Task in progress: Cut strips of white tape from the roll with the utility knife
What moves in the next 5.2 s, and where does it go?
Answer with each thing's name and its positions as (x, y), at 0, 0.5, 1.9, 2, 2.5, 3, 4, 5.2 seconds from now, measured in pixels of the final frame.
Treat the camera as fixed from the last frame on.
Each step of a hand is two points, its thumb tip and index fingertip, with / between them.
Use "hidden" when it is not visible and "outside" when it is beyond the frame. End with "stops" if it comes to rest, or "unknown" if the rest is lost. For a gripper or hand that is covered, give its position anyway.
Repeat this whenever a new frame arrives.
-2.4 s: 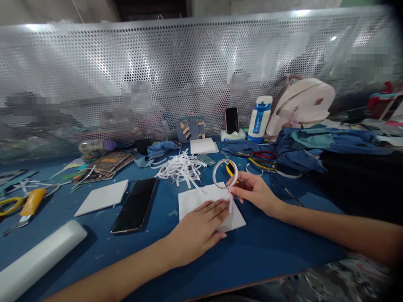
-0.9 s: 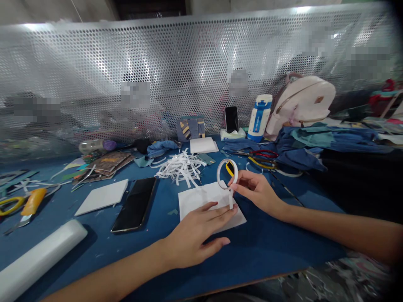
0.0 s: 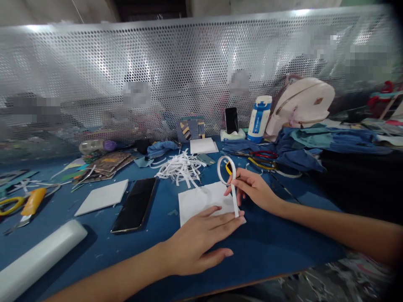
white tape roll: (227, 171) (247, 145) (228, 170) (228, 170) (228, 171) (228, 171) (227, 171) (225, 173)
white square board: (211, 208) (211, 209) (213, 219) stops
left hand: (232, 253)/(250, 218) (219, 221)/(234, 207) (206, 206)/(214, 194) (206, 205)/(214, 194) (207, 204)/(216, 195) (207, 204)/(218, 196) (206, 204)/(218, 198) (211, 215)/(231, 209)
right hand: (231, 179)/(231, 184) (248, 153)/(246, 156) (233, 174)/(233, 179) (233, 174)/(233, 179) (232, 175)/(232, 180) (232, 175)/(232, 180) (231, 179)/(231, 182) (230, 187)/(228, 187)

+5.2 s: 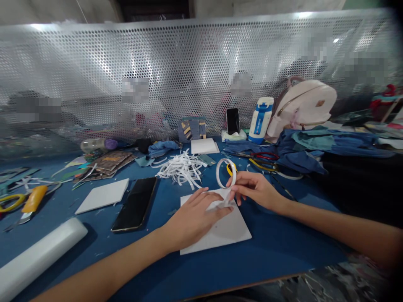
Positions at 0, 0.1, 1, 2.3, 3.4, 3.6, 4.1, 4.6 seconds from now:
white tape roll: (226, 174) (227, 173) (227, 167) (227, 173) (218, 184) stops
white square board: (213, 220) (213, 220) (213, 220) (213, 220) (210, 211) stops
left hand: (212, 215)/(232, 210) (213, 216)/(231, 210) (215, 222)/(234, 216) (228, 253)/(245, 235) (223, 237)/(236, 232) (223, 237)/(236, 232) (225, 242)/(239, 231) (223, 240)/(240, 231)
right hand: (231, 188)/(229, 187) (232, 186)/(229, 186) (233, 179)/(232, 180) (230, 193)/(228, 179) (229, 216)/(226, 197) (229, 216)/(226, 198) (228, 215)/(228, 199) (227, 208)/(226, 199)

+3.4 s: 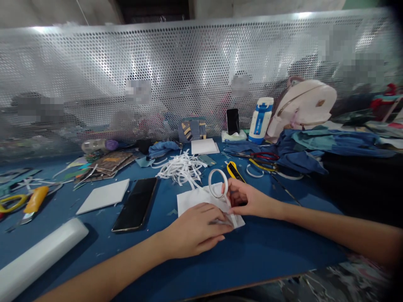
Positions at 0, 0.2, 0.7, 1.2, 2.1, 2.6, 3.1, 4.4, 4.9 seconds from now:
white tape roll: (218, 184) (218, 184) (218, 184) (218, 183) (215, 186) (214, 187) (213, 191) (212, 173) (212, 171)
right hand: (228, 216)/(226, 197) (229, 216)/(225, 198) (228, 215)/(228, 199) (226, 208)/(226, 199) (226, 211)/(224, 201) (227, 211)/(223, 202) (225, 203)/(225, 204) (216, 185)/(218, 187) (215, 183)/(215, 184)

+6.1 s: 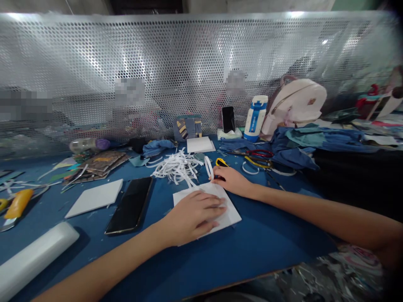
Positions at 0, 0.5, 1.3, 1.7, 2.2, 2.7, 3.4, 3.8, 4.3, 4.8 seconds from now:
white square board: (206, 209) (206, 209) (206, 216) stops
yellow and black utility knife: (222, 163) (222, 163) (222, 163) (222, 163) (222, 163) (226, 168) (231, 165) (226, 164) (230, 161) (245, 180)
left hand: (219, 224)/(230, 214) (221, 230)/(232, 210) (223, 237)/(235, 223) (216, 221)/(229, 209) (211, 212)/(223, 201) (220, 188)/(224, 184) (214, 186)/(219, 174) stops
right hand: (212, 181)/(212, 182) (212, 181)/(212, 182) (211, 185)/(212, 185) (211, 185)/(212, 186) (214, 184)/(213, 184) (224, 176)/(231, 168) (226, 159)/(226, 160) (224, 165)/(224, 158) (221, 164)/(228, 160) (223, 187)/(225, 186)

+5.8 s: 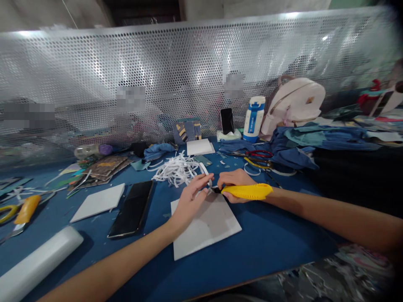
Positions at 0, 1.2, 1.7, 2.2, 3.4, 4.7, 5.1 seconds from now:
white tape roll: (205, 173) (207, 180) (207, 181) (205, 178) (203, 173) stops
yellow and black utility knife: (244, 192) (236, 199) (234, 202) (236, 190) (241, 187) (237, 189) (238, 184)
right hand: (225, 194)/(222, 192) (216, 198)/(213, 190) (214, 199)/(210, 190) (215, 193)/(216, 188) (221, 191)/(222, 189) (217, 193)/(219, 189) (215, 188)/(221, 187)

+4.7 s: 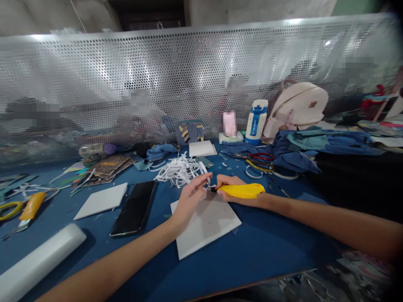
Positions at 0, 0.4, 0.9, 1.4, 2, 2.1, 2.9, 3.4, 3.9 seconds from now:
yellow and black utility knife: (239, 191) (240, 186) (241, 184) (240, 181) (238, 181) (238, 181) (239, 179) (241, 175) (240, 175)
right hand: (219, 194)/(221, 191) (217, 189)/(223, 188) (216, 188)/(222, 187) (216, 186)/(224, 187) (215, 186)/(222, 186) (215, 186)/(222, 186) (216, 183)/(222, 185) (219, 177)/(223, 182) (219, 178)/(223, 182)

